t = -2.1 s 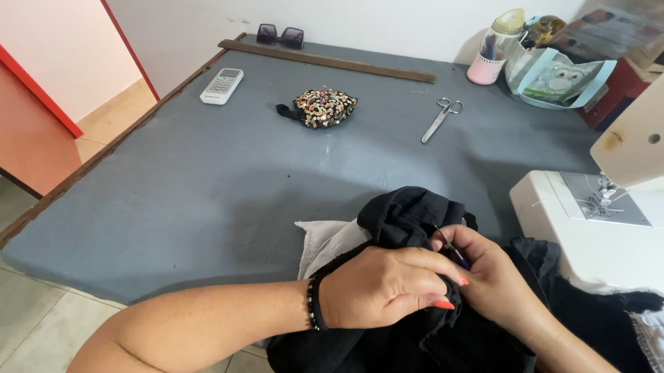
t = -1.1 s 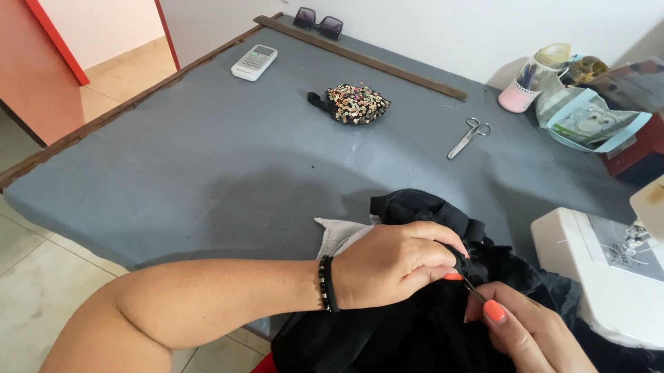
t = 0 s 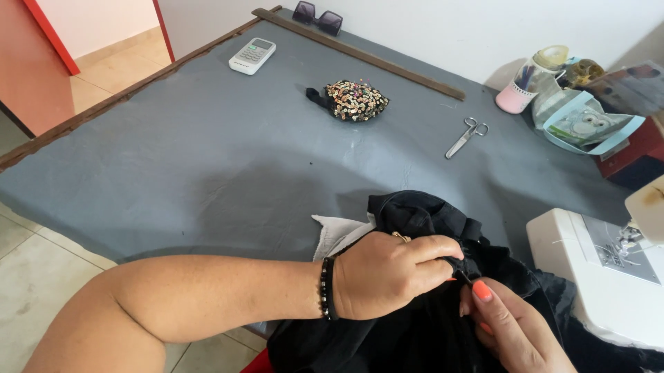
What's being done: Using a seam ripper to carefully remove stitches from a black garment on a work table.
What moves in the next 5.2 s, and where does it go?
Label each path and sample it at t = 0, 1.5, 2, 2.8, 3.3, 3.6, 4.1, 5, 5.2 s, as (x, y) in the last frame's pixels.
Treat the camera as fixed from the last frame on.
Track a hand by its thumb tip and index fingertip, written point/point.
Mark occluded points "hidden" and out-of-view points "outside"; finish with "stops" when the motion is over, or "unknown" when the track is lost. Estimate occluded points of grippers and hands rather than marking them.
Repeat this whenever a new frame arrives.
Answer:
black garment: (431, 303) (429, 304) (432, 312) (435, 315) (446, 312) (444, 317) (452, 324) (441, 313) (436, 311)
blue-handled seam ripper snips: (469, 282) (466, 282) (510, 292) (504, 291) (505, 284) (497, 302) (518, 292) (506, 312) (457, 299)
left hand: (445, 272)/(440, 271) (447, 277)/(443, 277) (451, 293)/(432, 287) (461, 291)/(424, 298) (460, 293)/(412, 291) (464, 306)/(423, 293) (465, 312)/(431, 302) (451, 283)/(435, 287) (441, 283)/(422, 286)
right hand: (478, 280)/(469, 319) (475, 285)/(467, 323) (495, 296)/(482, 292) (474, 287)/(471, 284) (475, 284)/(470, 278) (467, 301)/(461, 295) (485, 293)/(494, 289) (517, 308)/(480, 310) (471, 307)/(449, 319)

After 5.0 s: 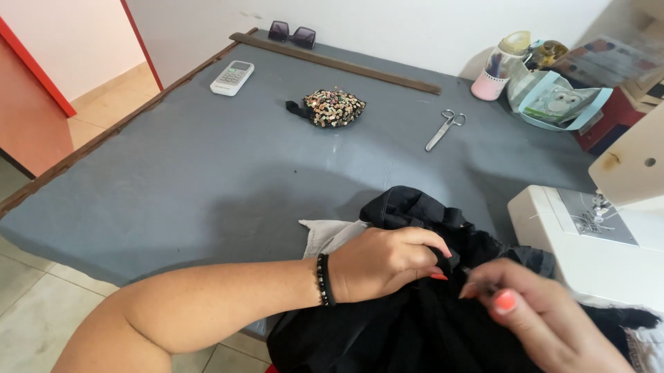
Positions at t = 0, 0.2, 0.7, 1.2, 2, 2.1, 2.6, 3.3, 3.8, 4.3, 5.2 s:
black garment: (427, 298) (424, 297) (419, 293) (418, 291) (424, 291) (426, 291) (435, 284) (440, 301) (442, 304) (440, 295) (452, 298)
blue-handled seam ripper snips: (492, 290) (446, 285) (451, 272) (453, 271) (449, 262) (449, 262) (508, 257) (482, 252) (477, 272) (489, 254) (504, 245)
left hand: (434, 269)/(421, 274) (426, 270)/(409, 275) (428, 267)/(407, 272) (432, 270)/(421, 269) (432, 266)/(419, 272) (433, 266)/(424, 271) (436, 263)/(415, 266) (449, 279)/(413, 274) (449, 285)/(412, 282) (448, 271)/(416, 277) (455, 277)/(450, 275)
right hand: (499, 285)/(469, 292) (458, 290)/(442, 305) (465, 274)/(453, 301) (466, 270)/(454, 303) (459, 267)/(456, 299) (460, 266)/(457, 299) (472, 275)/(475, 243) (451, 259)/(445, 253) (451, 277)/(451, 271) (460, 262)/(458, 259) (475, 248)/(477, 228)

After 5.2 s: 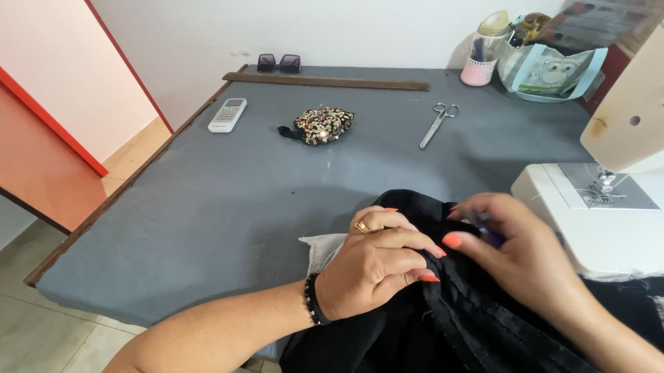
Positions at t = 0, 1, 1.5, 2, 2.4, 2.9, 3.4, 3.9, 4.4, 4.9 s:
black garment: (441, 295) (412, 289) (412, 289) (411, 290) (414, 290) (417, 291) (423, 296) (425, 298) (429, 296) (432, 297)
blue-handled seam ripper snips: (490, 233) (458, 277) (456, 275) (454, 273) (453, 271) (455, 262) (481, 274) (502, 257) (508, 260) (500, 249)
left hand: (433, 275)/(432, 272) (415, 259)/(414, 274) (416, 262)/(416, 273) (418, 263)/(416, 273) (417, 265)/(414, 276) (419, 265)/(415, 275) (410, 276)/(384, 290) (422, 279)/(393, 286) (420, 281)/(389, 290) (428, 276)/(395, 285)
right hand: (461, 241)/(461, 220) (468, 285)/(468, 303) (464, 283)/(468, 305) (459, 280)/(467, 306) (457, 275)/(481, 307) (464, 263)/(479, 303) (446, 284)/(440, 262) (468, 265)/(466, 257) (466, 270)/(462, 257) (467, 261)/(462, 243)

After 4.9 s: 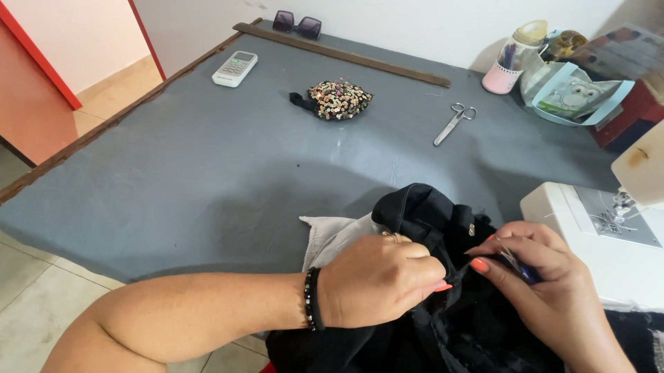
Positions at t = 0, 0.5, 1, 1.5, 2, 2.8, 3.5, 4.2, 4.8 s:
black garment: (441, 303) (450, 307) (430, 297) (426, 296) (424, 300) (432, 300) (433, 303) (440, 304) (451, 301)
blue-handled seam ripper snips: (518, 265) (586, 246) (470, 288) (471, 280) (469, 279) (538, 281) (477, 264) (493, 247) (517, 245)
left hand: (444, 282)/(408, 286) (452, 285)/(444, 285) (445, 272)/(429, 275) (445, 269)/(436, 271) (444, 269)/(434, 274) (439, 272)/(421, 278) (420, 272)/(390, 284) (431, 279)/(389, 288) (456, 271)/(424, 263)
right hand: (479, 271)/(478, 252) (555, 253)/(541, 248) (480, 297)/(464, 308) (486, 287)/(464, 304) (480, 277)/(467, 308) (507, 296)/(500, 260) (444, 273)/(437, 255) (460, 257)/(459, 249) (480, 250)/(470, 243)

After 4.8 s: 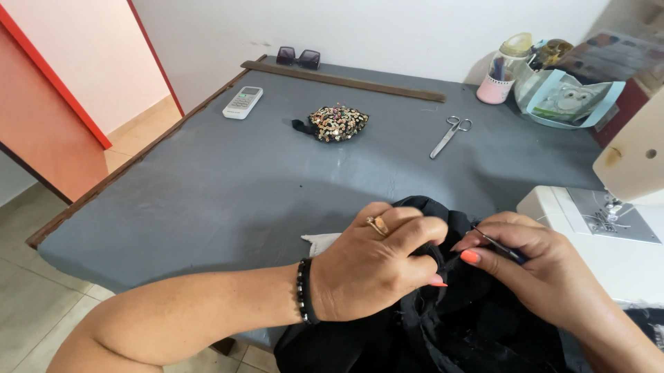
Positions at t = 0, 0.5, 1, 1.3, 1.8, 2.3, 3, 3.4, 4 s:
black garment: (441, 306) (430, 295) (407, 291) (405, 290) (408, 291) (410, 291) (411, 291) (412, 293) (419, 301)
blue-handled seam ripper snips: (503, 249) (522, 216) (446, 261) (448, 258) (447, 260) (450, 260) (442, 259) (440, 259) (464, 266)
left hand: (443, 276)/(410, 269) (435, 266)/(423, 264) (414, 254)/(415, 254) (414, 253)/(415, 253) (416, 255)/(411, 257) (417, 255)/(412, 255) (421, 261)/(412, 263) (422, 267)/(412, 269) (399, 277)/(370, 287)
right hand: (468, 255)/(459, 249) (508, 223)/(492, 238) (458, 257)/(451, 295) (461, 256)/(455, 293) (456, 258)/(453, 294) (457, 261)/(457, 296) (450, 260)/(467, 298) (447, 259)/(464, 297) (432, 274)/(432, 264)

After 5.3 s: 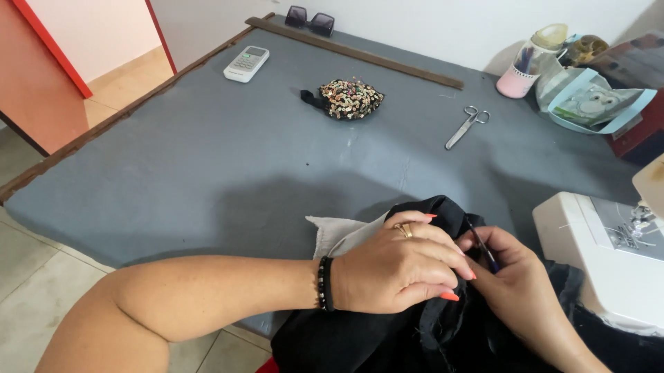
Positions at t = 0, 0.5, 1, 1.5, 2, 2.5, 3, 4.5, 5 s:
black garment: (438, 309) (425, 296) (421, 296) (426, 298) (445, 276) (451, 288) (452, 291) (449, 292) (453, 298)
blue-handled seam ripper snips: (485, 250) (467, 273) (460, 273) (462, 273) (455, 257) (455, 263) (448, 260) (501, 260) (511, 271)
left hand: (454, 290)/(450, 290) (428, 261)/(428, 263) (428, 261)/(423, 267) (430, 263)/(428, 265) (436, 253)/(434, 253) (441, 256)/(441, 258) (440, 258)/(442, 262) (434, 271)/(410, 276) (457, 280)/(442, 280)
right hand: (461, 258)/(466, 247) (481, 274)/(463, 309) (473, 273)/(459, 310) (474, 273)/(464, 311) (468, 256)/(462, 294) (468, 260)/(464, 303) (461, 264)/(457, 301) (467, 264)/(465, 254) (475, 275)/(472, 266)

